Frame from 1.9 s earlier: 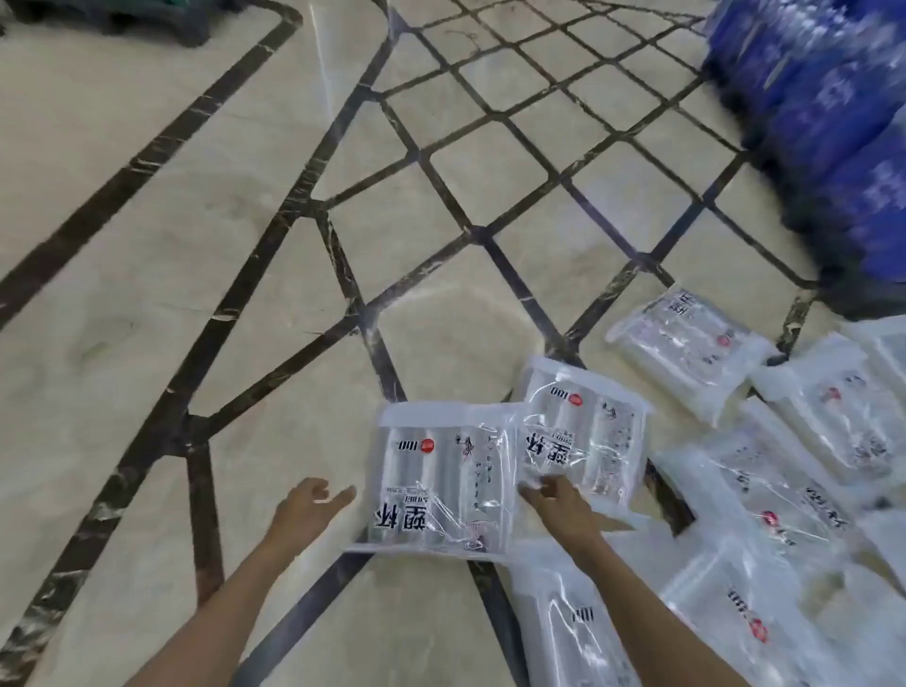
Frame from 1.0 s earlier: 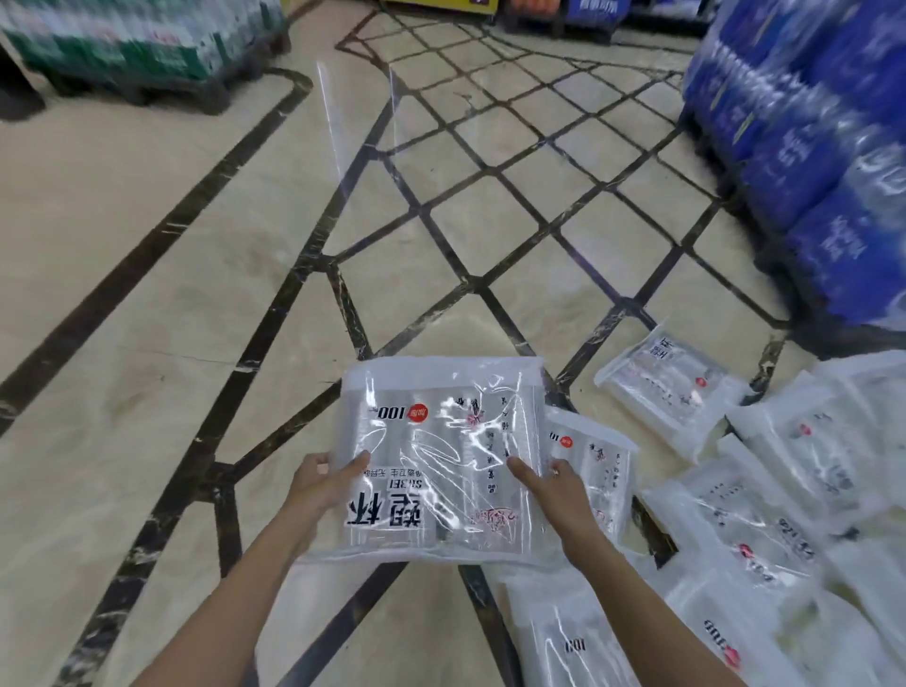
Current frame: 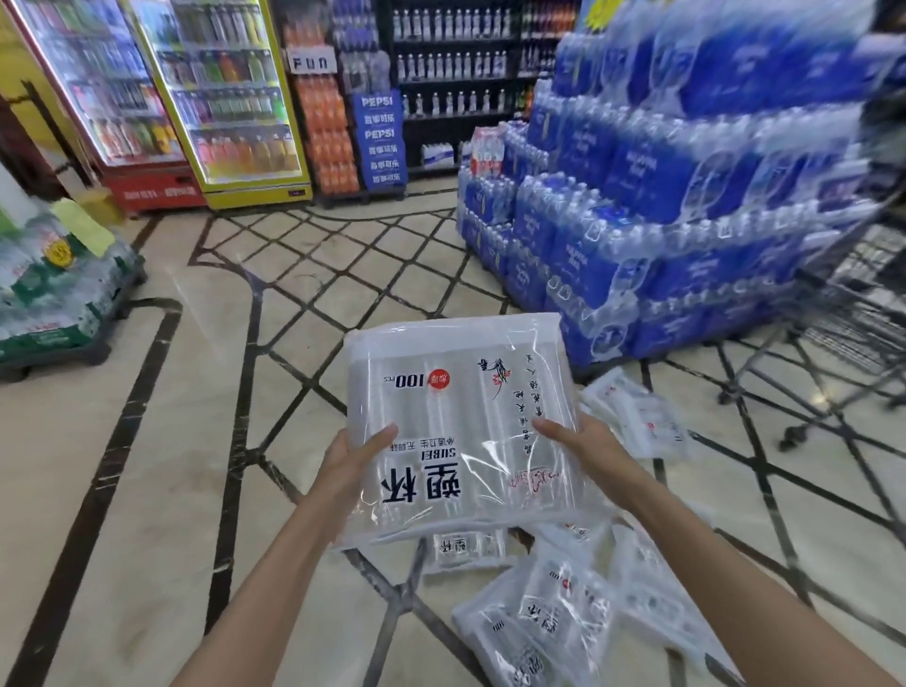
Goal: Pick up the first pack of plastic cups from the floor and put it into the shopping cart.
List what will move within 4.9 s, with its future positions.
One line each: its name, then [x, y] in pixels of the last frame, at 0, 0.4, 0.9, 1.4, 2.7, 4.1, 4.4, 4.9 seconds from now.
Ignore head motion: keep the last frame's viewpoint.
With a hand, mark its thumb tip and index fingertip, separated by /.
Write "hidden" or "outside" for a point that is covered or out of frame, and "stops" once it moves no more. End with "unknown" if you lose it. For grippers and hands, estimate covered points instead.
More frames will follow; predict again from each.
clear pack of plastic cups: [462, 428] [716, 479] outside outside outside [894, 314] [880, 332] [877, 336]
left hand: [399, 427]/[386, 420] [642, 443]/[592, 428] outside outside outside [902, 309]/[877, 323] [883, 327]/[854, 347] [891, 331]/[855, 353]
right hand: [530, 417]/[549, 405] [819, 498]/[815, 511] outside outside outside outside/[905, 308] outside/[903, 322] [901, 322]/outside

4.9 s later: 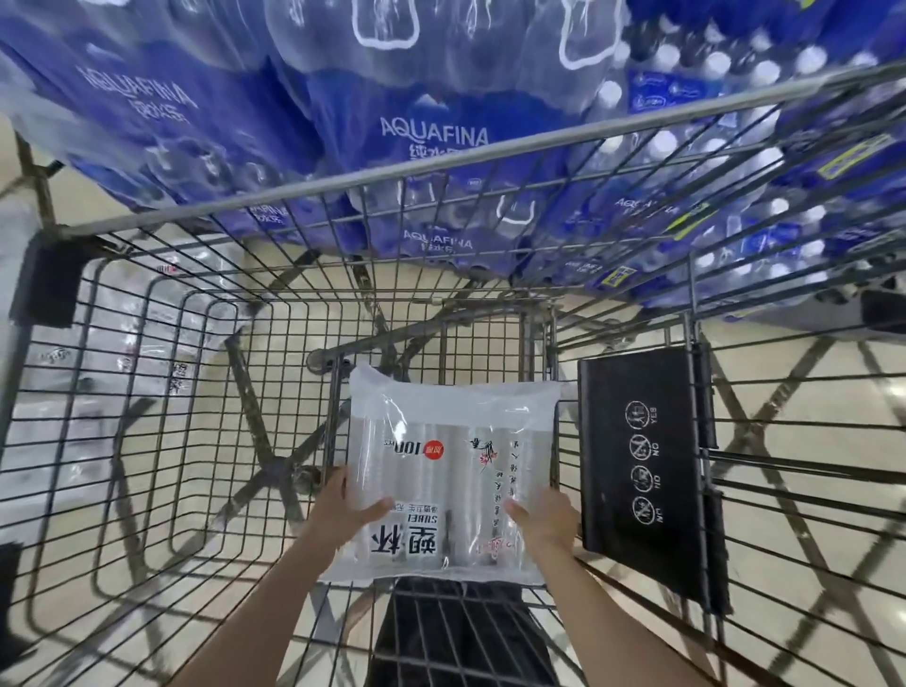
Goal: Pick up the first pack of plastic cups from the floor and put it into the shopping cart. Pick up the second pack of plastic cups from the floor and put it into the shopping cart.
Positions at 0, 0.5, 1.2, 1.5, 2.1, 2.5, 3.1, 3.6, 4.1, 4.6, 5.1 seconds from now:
clear pack of plastic cups: [447, 479] [445, 488] [382, 473] stops
left hand: [396, 507]/[352, 477] [303, 493]/[309, 498] unknown
right hand: [501, 497]/[528, 507] [516, 505]/[533, 482] unknown

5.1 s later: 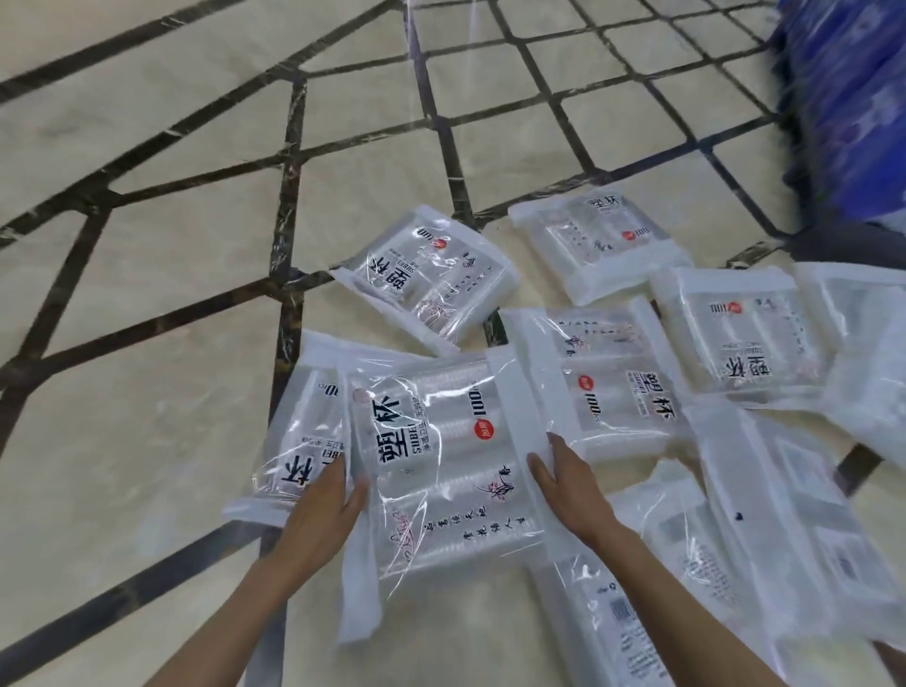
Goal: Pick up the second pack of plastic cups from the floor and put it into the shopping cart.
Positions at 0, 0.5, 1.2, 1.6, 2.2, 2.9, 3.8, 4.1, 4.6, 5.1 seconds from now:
clear pack of plastic cups: [444, 467] [450, 458] hidden hidden hidden hidden hidden hidden hidden outside
left hand: [368, 476]/[357, 451] [411, 446]/[360, 414] unknown

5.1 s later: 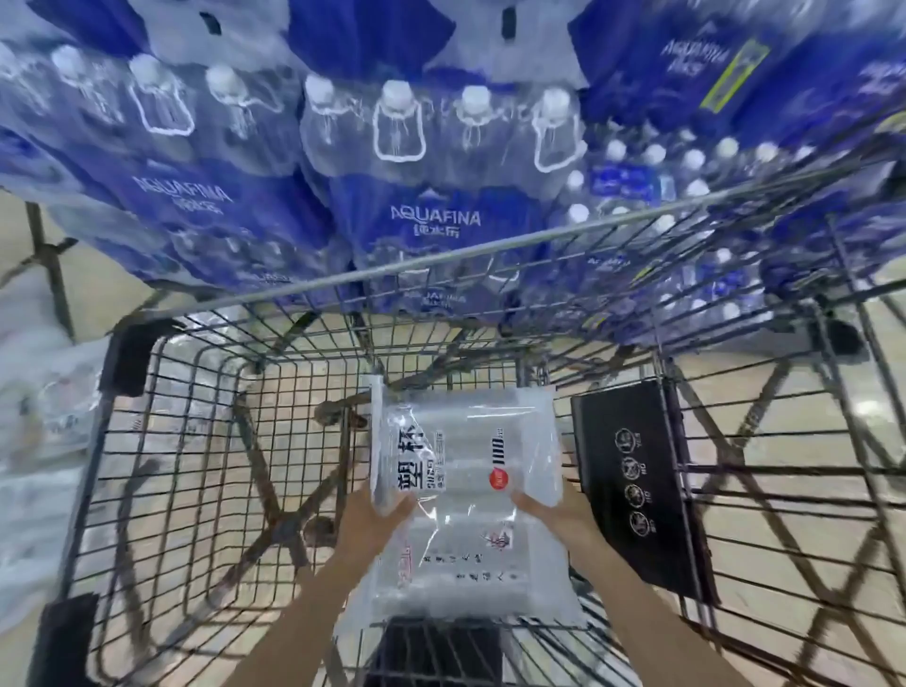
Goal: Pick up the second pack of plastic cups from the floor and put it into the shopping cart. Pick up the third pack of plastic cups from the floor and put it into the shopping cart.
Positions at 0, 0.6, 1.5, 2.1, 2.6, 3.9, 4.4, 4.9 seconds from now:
clear pack of plastic cups: [467, 507] [470, 513] [391, 540] stops
left hand: [436, 491]/[394, 497] [399, 507]/[370, 502] unknown
right hand: [504, 497]/[528, 480] [537, 514]/[567, 495] unknown

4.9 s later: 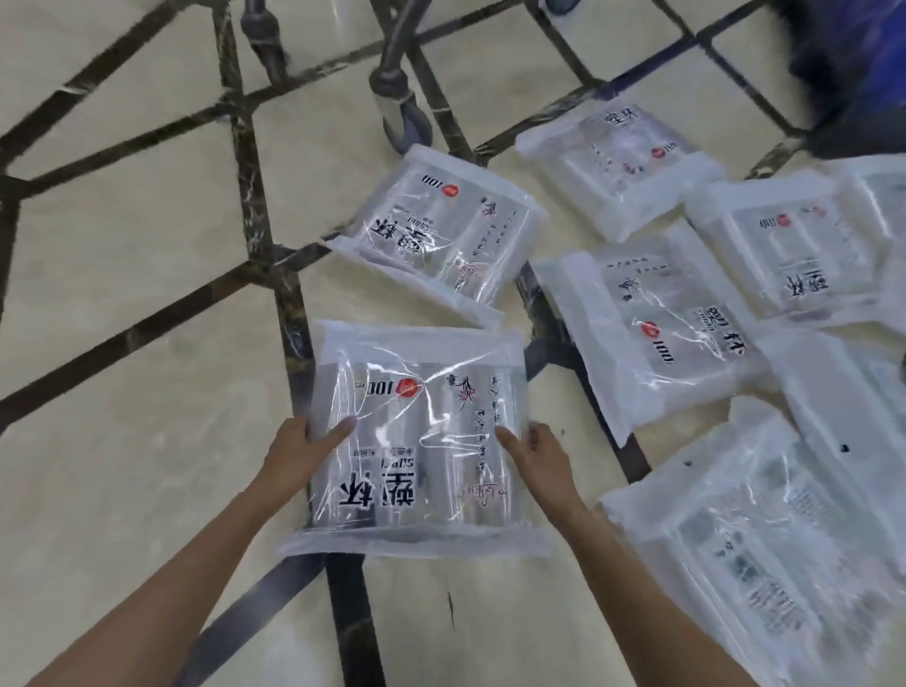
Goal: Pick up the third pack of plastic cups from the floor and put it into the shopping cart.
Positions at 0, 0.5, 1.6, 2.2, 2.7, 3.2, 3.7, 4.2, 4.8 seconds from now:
left hand: [355, 415]/[322, 445] [353, 412]/[329, 428] unknown

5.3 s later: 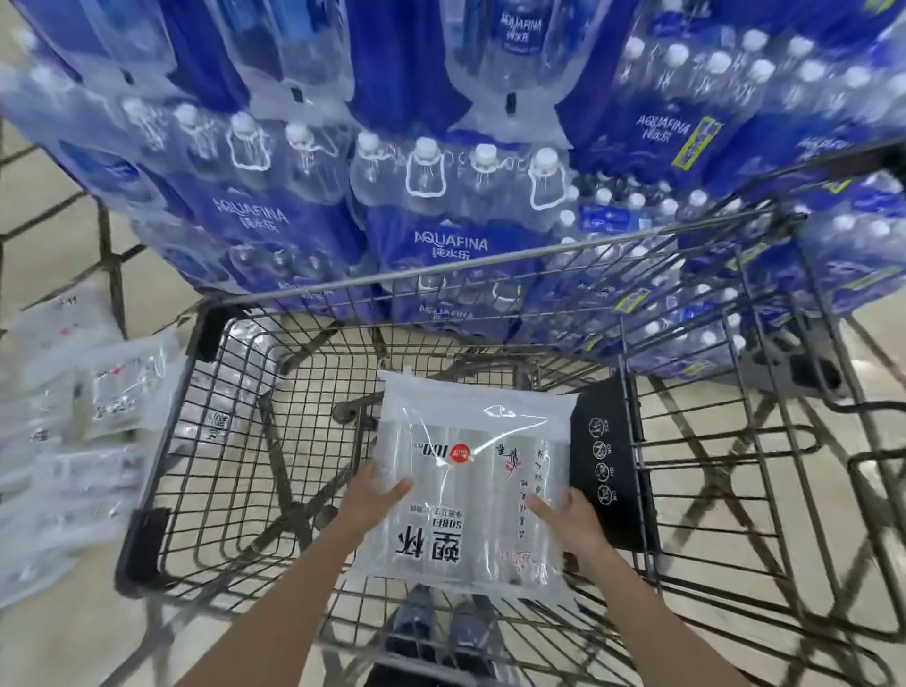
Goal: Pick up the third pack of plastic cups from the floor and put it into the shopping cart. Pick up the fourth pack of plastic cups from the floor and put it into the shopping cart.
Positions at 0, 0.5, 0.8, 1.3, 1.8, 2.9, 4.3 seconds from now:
clear pack of plastic cups: [469, 489] [415, 516] [415, 516] [415, 516] hidden hidden hidden
left hand: [415, 475]/[381, 457] [192, 490]/[177, 476] outside outside unknown
right hand: [524, 494]/[557, 491] [503, 416]/[507, 395] [151, 454]/[150, 421] outside outside outside outside

